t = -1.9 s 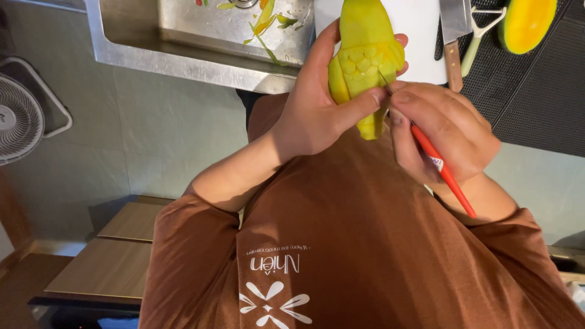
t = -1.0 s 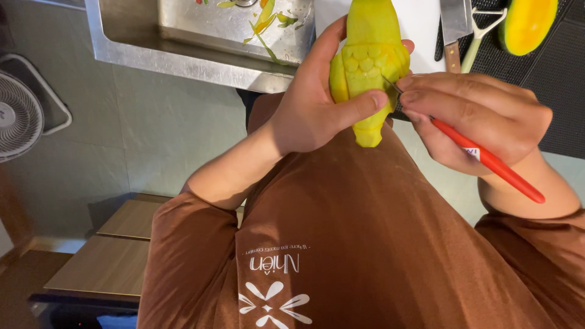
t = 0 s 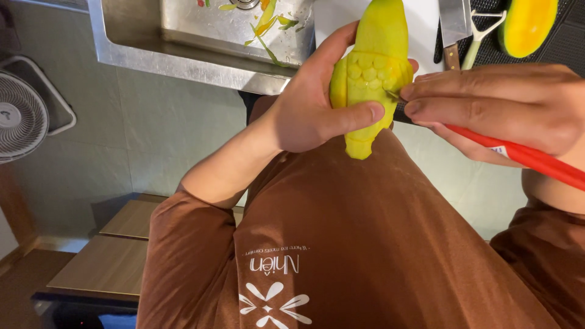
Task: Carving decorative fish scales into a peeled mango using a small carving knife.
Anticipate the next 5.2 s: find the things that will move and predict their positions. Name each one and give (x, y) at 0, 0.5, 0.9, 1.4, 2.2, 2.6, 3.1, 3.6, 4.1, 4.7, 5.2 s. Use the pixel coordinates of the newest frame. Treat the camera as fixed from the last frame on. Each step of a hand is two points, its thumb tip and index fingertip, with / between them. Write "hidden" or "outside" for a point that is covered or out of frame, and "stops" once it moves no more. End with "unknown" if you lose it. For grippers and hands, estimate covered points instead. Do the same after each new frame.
carved peeled mango: (372, 75) (372, 77) (375, 82) (376, 88) (375, 98) (374, 105) (372, 110) (373, 111) (369, 79) (365, 73) (366, 73)
red-handled carving knife: (498, 146) (507, 139) (514, 137) (523, 136) (515, 127) (518, 126) (521, 124) (536, 122) (506, 157) (472, 165) (472, 163)
left hand: (378, 111)/(379, 33) (377, 114)/(383, 36) (374, 119)/(382, 37) (376, 125)/(389, 43) (367, 134)/(399, 57) (367, 139)/(409, 68) (363, 146)/(412, 76) (365, 147)/(412, 82) (376, 116)/(382, 36) (373, 106)/(372, 30) (372, 108)/(374, 29)
right hand: (415, 111)/(416, 99) (424, 116)/(420, 101) (445, 132)/(422, 110) (480, 131)/(424, 118) (475, 136)/(419, 126) (477, 134)/(422, 131) (477, 133)/(422, 135) (480, 141)/(435, 137) (426, 111)/(433, 108) (417, 110)/(421, 108) (416, 104)/(418, 108)

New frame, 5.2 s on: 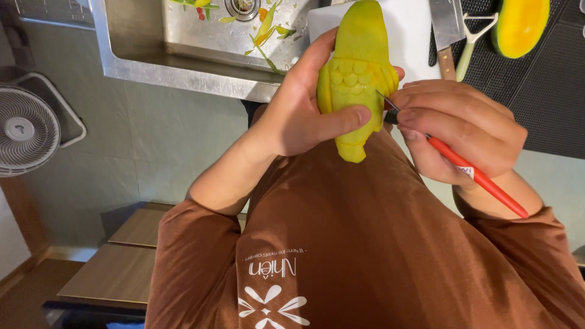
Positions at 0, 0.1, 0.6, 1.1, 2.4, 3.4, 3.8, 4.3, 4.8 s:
carved peeled mango: (357, 80) (358, 82) (356, 88) (356, 91) (396, 63) (405, 73) (404, 76) (402, 76) (399, 74)
red-handled carving knife: (463, 165) (466, 165) (471, 163) (487, 162) (523, 61) (509, 125) (505, 125) (502, 129) (500, 121)
left hand: (365, 113)/(363, 37) (365, 114)/(364, 39) (361, 122)/(365, 45) (360, 127)/(370, 48) (364, 74)/(369, 32) (388, 138)/(400, 61) (388, 138)/(398, 61) (387, 137)/(396, 63) (385, 134)/(393, 62)
right hand: (406, 109)/(408, 113) (406, 109)/(409, 112) (401, 110)/(407, 113) (400, 115)/(409, 118) (509, 20)/(501, 20) (438, 105)/(435, 101) (430, 103)/(430, 100) (428, 105)/(429, 106) (425, 102)/(428, 99)

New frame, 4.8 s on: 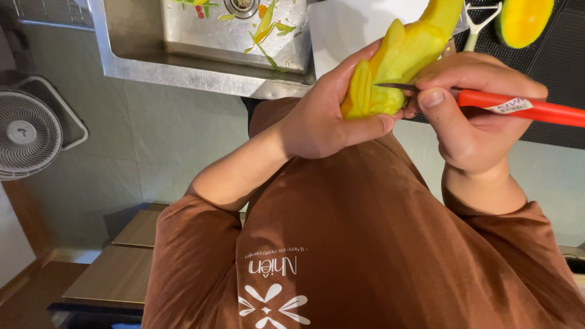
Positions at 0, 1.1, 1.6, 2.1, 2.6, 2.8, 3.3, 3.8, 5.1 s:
left hand: (388, 123)/(394, 48) (389, 124)/(403, 47) (390, 121)/(399, 44) (386, 123)/(395, 47) (382, 121)/(396, 52) (381, 121)/(396, 50) (381, 118)/(396, 51) (381, 118)/(396, 51) (374, 117)/(390, 54)
right hand: (427, 88)/(431, 84) (444, 89)/(440, 89) (435, 85)/(432, 84) (438, 87)/(434, 84) (439, 88)/(439, 83) (435, 88)/(435, 88) (435, 88)/(433, 89) (444, 89)/(440, 89) (442, 90)/(436, 86)

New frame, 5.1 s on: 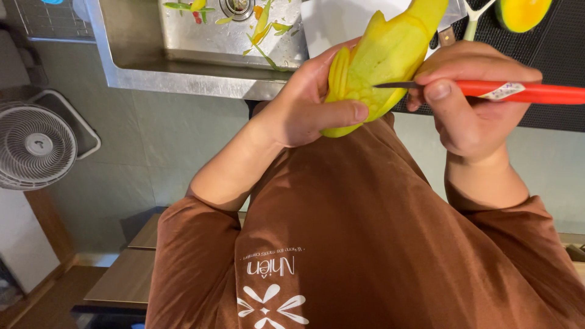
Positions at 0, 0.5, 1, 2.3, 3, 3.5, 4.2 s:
carved peeled mango: (382, 61) (381, 62) (382, 62) (384, 62) (376, 49) (372, 35) (380, 44)
red-handled carving knife: (499, 90) (491, 98) (493, 100) (515, 94) (505, 104) (473, 128) (468, 141)
left hand: (364, 112)/(377, 48) (363, 109)/(375, 46) (362, 103)/(379, 48) (362, 101)/(383, 49) (370, 91)/(383, 33) (372, 80)/(374, 18) (379, 93)/(387, 37)
right hand: (428, 80)/(423, 76) (426, 85)/(419, 80) (430, 86)/(423, 87) (450, 84)/(436, 79) (468, 97)/(453, 73) (425, 91)/(424, 82) (420, 101)/(422, 95)

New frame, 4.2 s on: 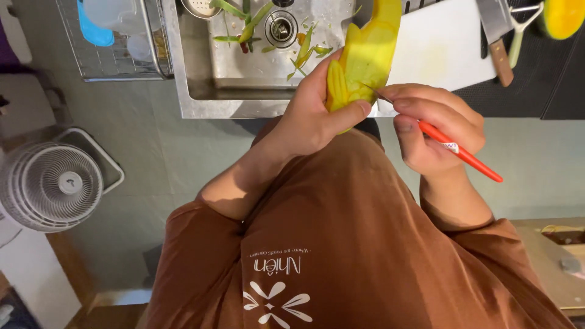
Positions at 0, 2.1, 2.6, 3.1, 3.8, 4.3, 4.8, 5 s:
carved peeled mango: (362, 62) (336, 87) (341, 84) (341, 59) (376, 96) (357, 123) (366, 133) (362, 137)
red-handled carving knife: (446, 142) hidden (447, 29) (489, 31) (468, 82) (490, 87) (493, 146) (487, 147)
left hand: (365, 105)/(367, 56) (291, 64)/(349, 69) (309, 62)/(351, 70) (317, 38)/(361, 38) (360, 68)/(400, 90) (352, 103)/(381, 117) (350, 158)/(390, 128) (351, 165)/(391, 140)

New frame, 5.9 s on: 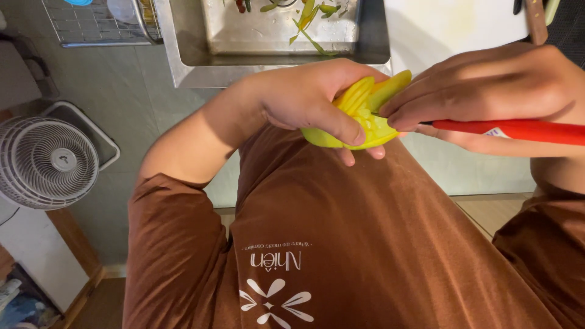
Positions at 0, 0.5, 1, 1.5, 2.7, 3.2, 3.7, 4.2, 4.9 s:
carved peeled mango: (367, 111) (370, 110) (379, 104) (383, 103) (403, 67) (405, 56) (407, 56) (405, 57) (409, 54)
red-handled carving knife: (498, 129) (502, 129) (502, 130) (510, 135) (518, 140) (520, 150) (539, 153) (534, 164) (532, 164)
left hand: (361, 141)/(401, 113) (363, 138)/(404, 104) (368, 133)/(407, 99) (372, 133)/(415, 94) (386, 113)/(403, 50) (394, 111)/(405, 40) (401, 110)/(413, 42) (401, 113)/(401, 42) (414, 110)/(425, 19)
right hand: (432, 121)/(411, 119) (424, 122)/(417, 116) (426, 119)/(425, 112) (429, 117)/(429, 111) (437, 104)/(435, 95) (437, 102)/(439, 92) (442, 104)/(451, 92) (443, 98)/(452, 94) (447, 97)/(461, 92)

